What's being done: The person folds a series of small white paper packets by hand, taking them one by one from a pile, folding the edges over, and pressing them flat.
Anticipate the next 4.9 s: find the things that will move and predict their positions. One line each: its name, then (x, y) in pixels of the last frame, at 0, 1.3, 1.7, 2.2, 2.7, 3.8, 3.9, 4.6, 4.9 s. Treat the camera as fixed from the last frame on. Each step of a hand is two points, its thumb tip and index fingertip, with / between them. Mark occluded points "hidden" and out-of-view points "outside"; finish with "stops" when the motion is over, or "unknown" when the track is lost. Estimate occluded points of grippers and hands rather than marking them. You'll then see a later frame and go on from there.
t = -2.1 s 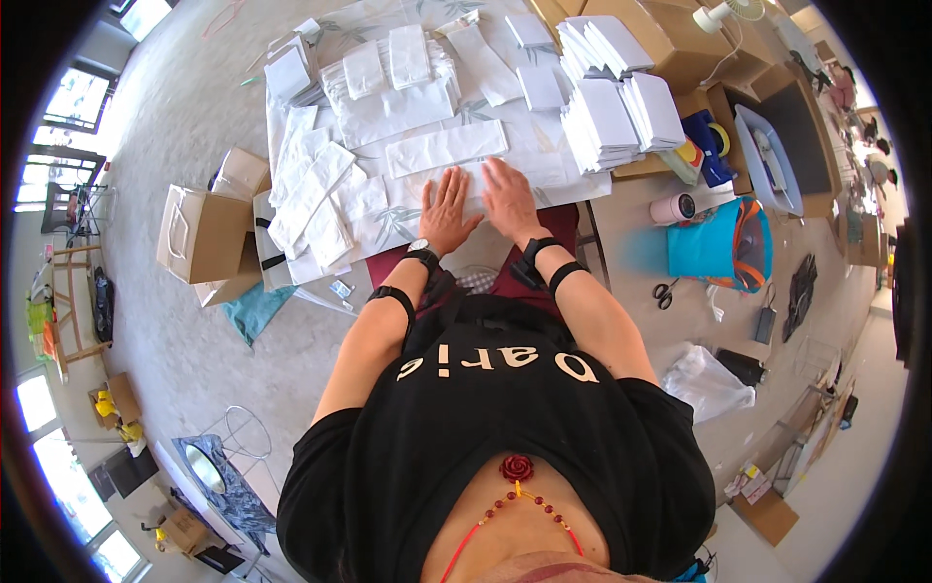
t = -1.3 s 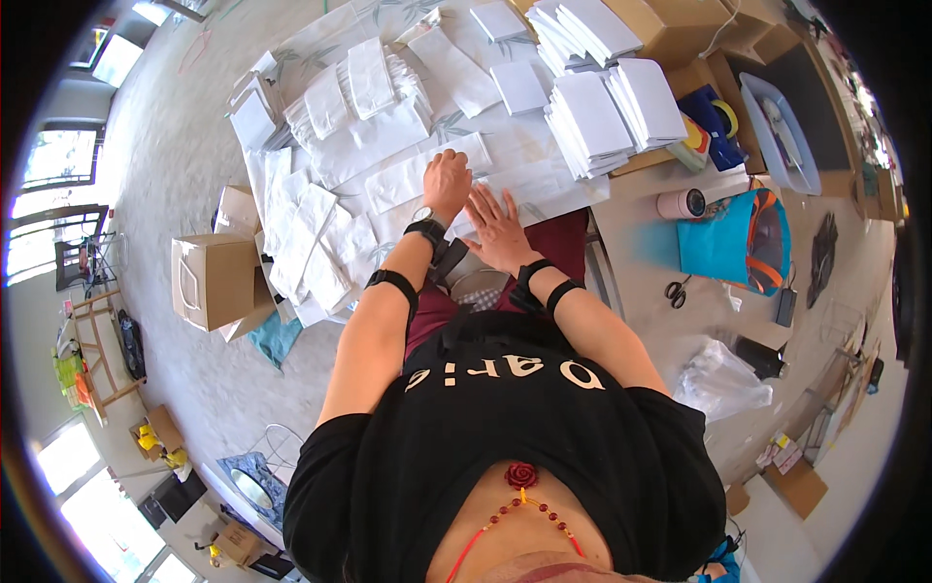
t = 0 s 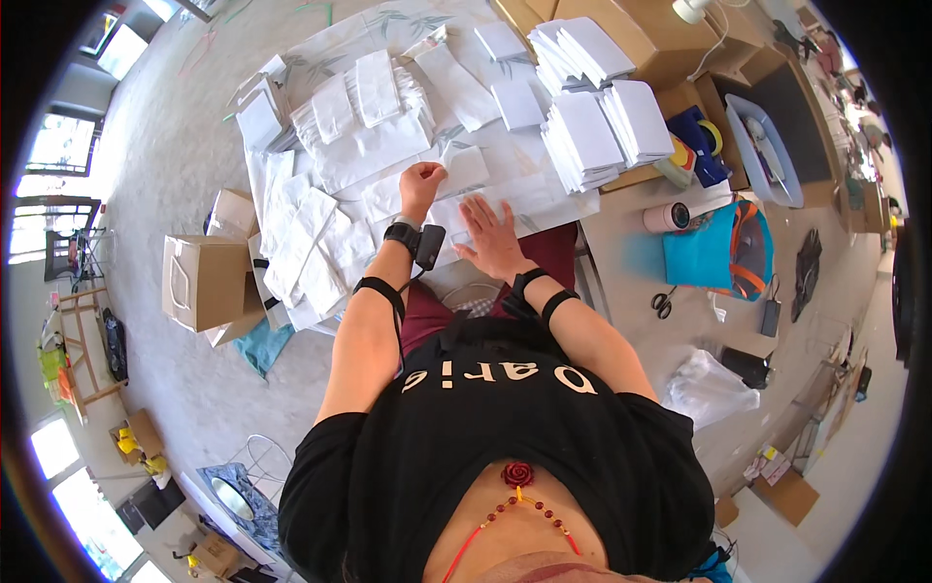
thin white paper packet: (454, 163) (385, 199) (362, 198) (340, 223) (370, 252) (397, 240) (397, 240) (405, 234) (407, 233)
left hand: (443, 171)/(441, 171) (424, 173)/(425, 170) (413, 180)/(411, 176) (394, 194)/(393, 190) (393, 211)/(390, 206) (384, 248)/(366, 250) (384, 249)/(366, 250) (389, 250)/(372, 245) (386, 252)/(373, 244)
right hand: (457, 245)/(463, 206) (431, 172)/(432, 167) (421, 176)/(424, 173) (406, 188)/(406, 184) (434, 194)/(432, 194) (489, 210)/(495, 210) stops

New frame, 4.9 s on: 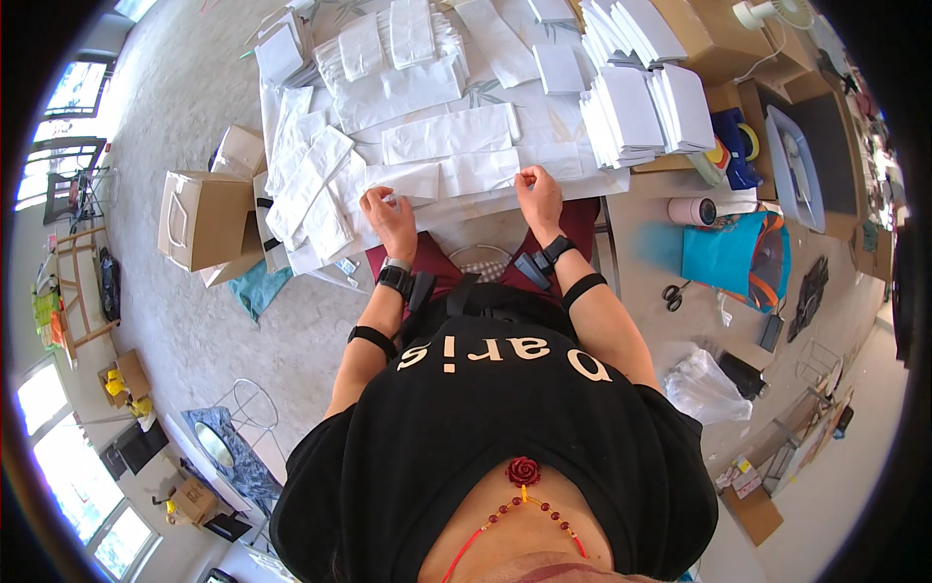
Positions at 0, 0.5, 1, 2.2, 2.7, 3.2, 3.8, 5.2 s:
thin white paper packet: (440, 178) (440, 175) (438, 176) (375, 187) stops
thin white paper packet: (552, 159) (552, 159) (552, 159) (552, 159) (544, 156) (514, 153) (481, 170) (480, 169)
left hand: (401, 200)/(388, 191) (397, 196)/(387, 188) (392, 198)/(378, 193) (504, 174)/(504, 155) (511, 179)/(510, 155) (507, 169)/(504, 149) (453, 165)/(451, 168) (445, 170)/(436, 159)
right hand: (517, 175)/(523, 176) (517, 173)/(523, 176) (515, 171)/(522, 173) (567, 169)/(580, 164) (570, 160)/(576, 159) (512, 160)/(519, 149) (495, 180)/(496, 166) (512, 177)/(509, 154)

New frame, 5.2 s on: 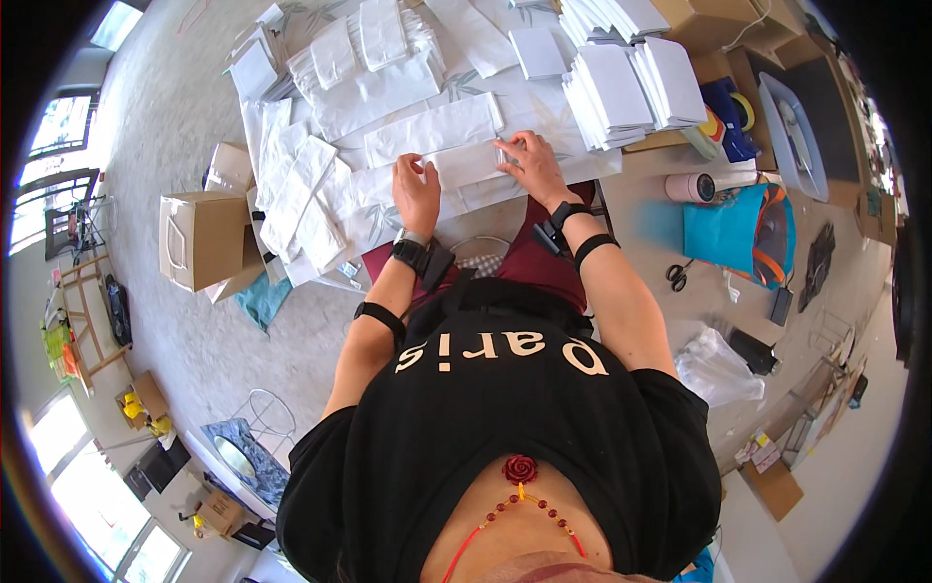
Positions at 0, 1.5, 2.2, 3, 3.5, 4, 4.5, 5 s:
thin white paper packet: (376, 187) (376, 187) (376, 187) (376, 187) (376, 187) (376, 187) (376, 187) (407, 170)
thin white paper packet: (463, 165) (390, 190) (458, 154) (476, 159) (477, 159) (477, 160) (505, 153) (505, 153)
left hand: (431, 167)/(420, 157) (415, 173)/(400, 168) (420, 195)/(400, 178) (421, 193)/(416, 182) (422, 195)/(419, 182) (421, 191)/(419, 181) (421, 193)/(418, 182) (406, 182)/(403, 181)
right hand: (500, 167)/(495, 145) (406, 166)/(417, 159) (526, 120)/(528, 119) (554, 134)/(558, 134) (560, 136)/(564, 136) (561, 140)/(567, 135) (456, 172)/(449, 158) (449, 183)/(438, 158)

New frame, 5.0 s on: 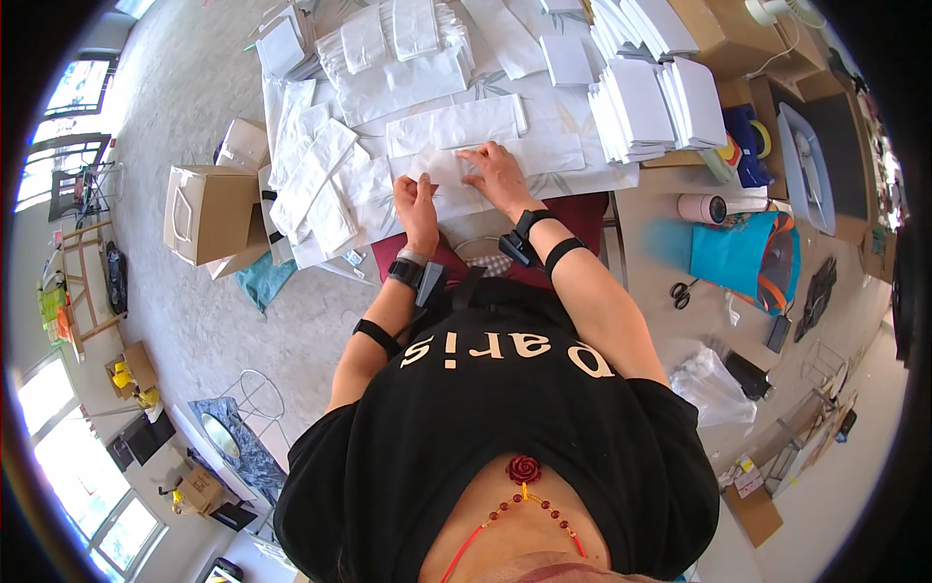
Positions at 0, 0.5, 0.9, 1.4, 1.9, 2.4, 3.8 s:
thin white paper packet: (425, 163) (445, 153) (462, 155) (494, 159) (474, 164) (480, 164) (493, 167)
left hand: (424, 175)/(421, 173) (449, 169)/(449, 162) (468, 167)/(460, 164) (485, 167)/(472, 154) (455, 174)/(443, 150) (480, 195)/(463, 155) (483, 144)/(485, 133)
right hand: (466, 180)/(458, 154) (464, 181)/(459, 154) (475, 175)/(472, 147) (514, 159)/(524, 146) (518, 162)/(526, 149) (520, 163)/(528, 147) (488, 201)/(497, 158)

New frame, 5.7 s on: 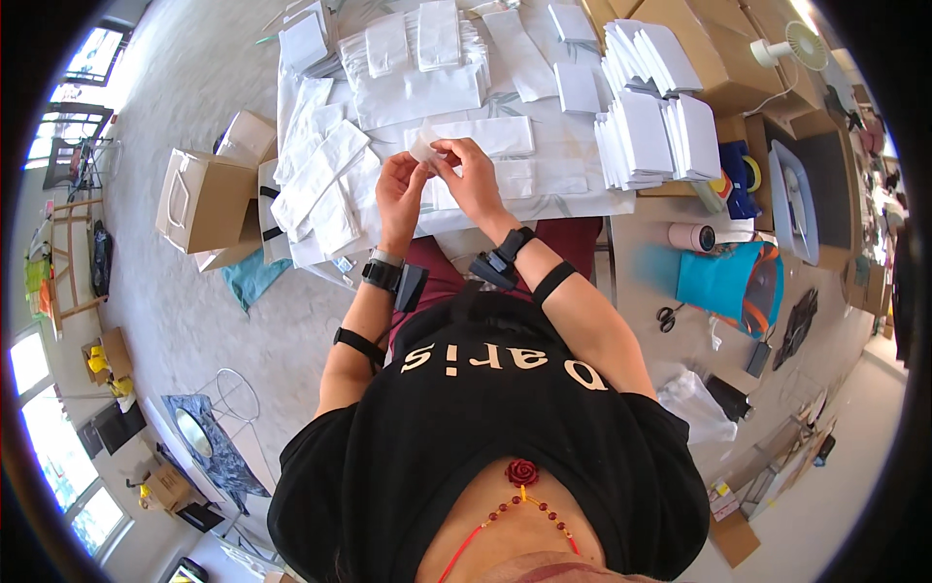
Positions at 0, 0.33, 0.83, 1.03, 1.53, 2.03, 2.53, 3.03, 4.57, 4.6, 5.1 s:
thin white paper packet: (422, 146) (423, 144) (428, 148) (435, 153) (443, 167) (454, 156) (481, 171) (490, 178) (477, 178) (478, 178) (468, 179)
left hand: (421, 163)/(420, 156) (416, 165)/(417, 161) (426, 166)/(424, 161) (430, 163)/(428, 160) (408, 163)/(411, 161) (428, 166)/(403, 156) (436, 189)/(418, 186) (431, 190)/(423, 192) (427, 193)/(414, 175) (426, 192)/(413, 175) (408, 191)/(392, 176)
right hand: (434, 159)/(435, 144) (431, 162)/(434, 154) (436, 165)/(439, 157) (445, 162)/(446, 156) (469, 155)/(468, 154) (476, 159)/(471, 158) (525, 176)/(523, 175) (541, 179)/(540, 185) (524, 188)/(524, 193) stops

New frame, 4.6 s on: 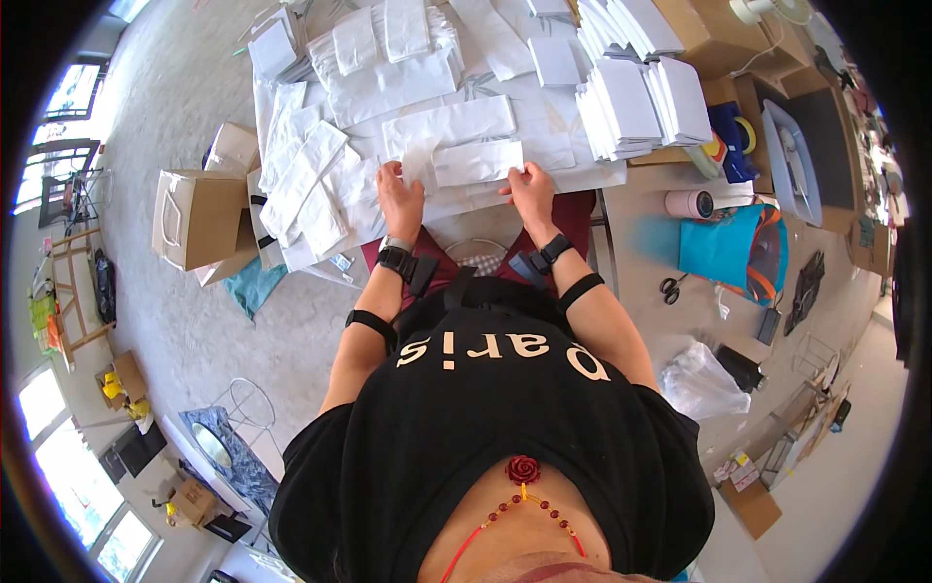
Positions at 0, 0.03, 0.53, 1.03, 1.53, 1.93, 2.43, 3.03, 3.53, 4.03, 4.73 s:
left hand: (413, 183)/(398, 166) (412, 182)/(397, 166) (394, 183)/(377, 170) (406, 180)/(387, 162) (410, 182)/(394, 161) (401, 184)/(384, 165) (401, 186)/(385, 165) (401, 187)/(384, 166) (401, 186)/(380, 163) (491, 174)/(491, 145) (446, 204)/(434, 167)
right hand: (511, 169)/(512, 173) (511, 168)/(512, 173) (509, 165)/(511, 166) (509, 166)/(512, 174) (515, 163)/(515, 168) (508, 166)/(510, 169) (510, 168)/(514, 173) (511, 169)/(515, 174) (512, 168)/(520, 172) (558, 162)/(573, 152) (556, 162)/(573, 150)

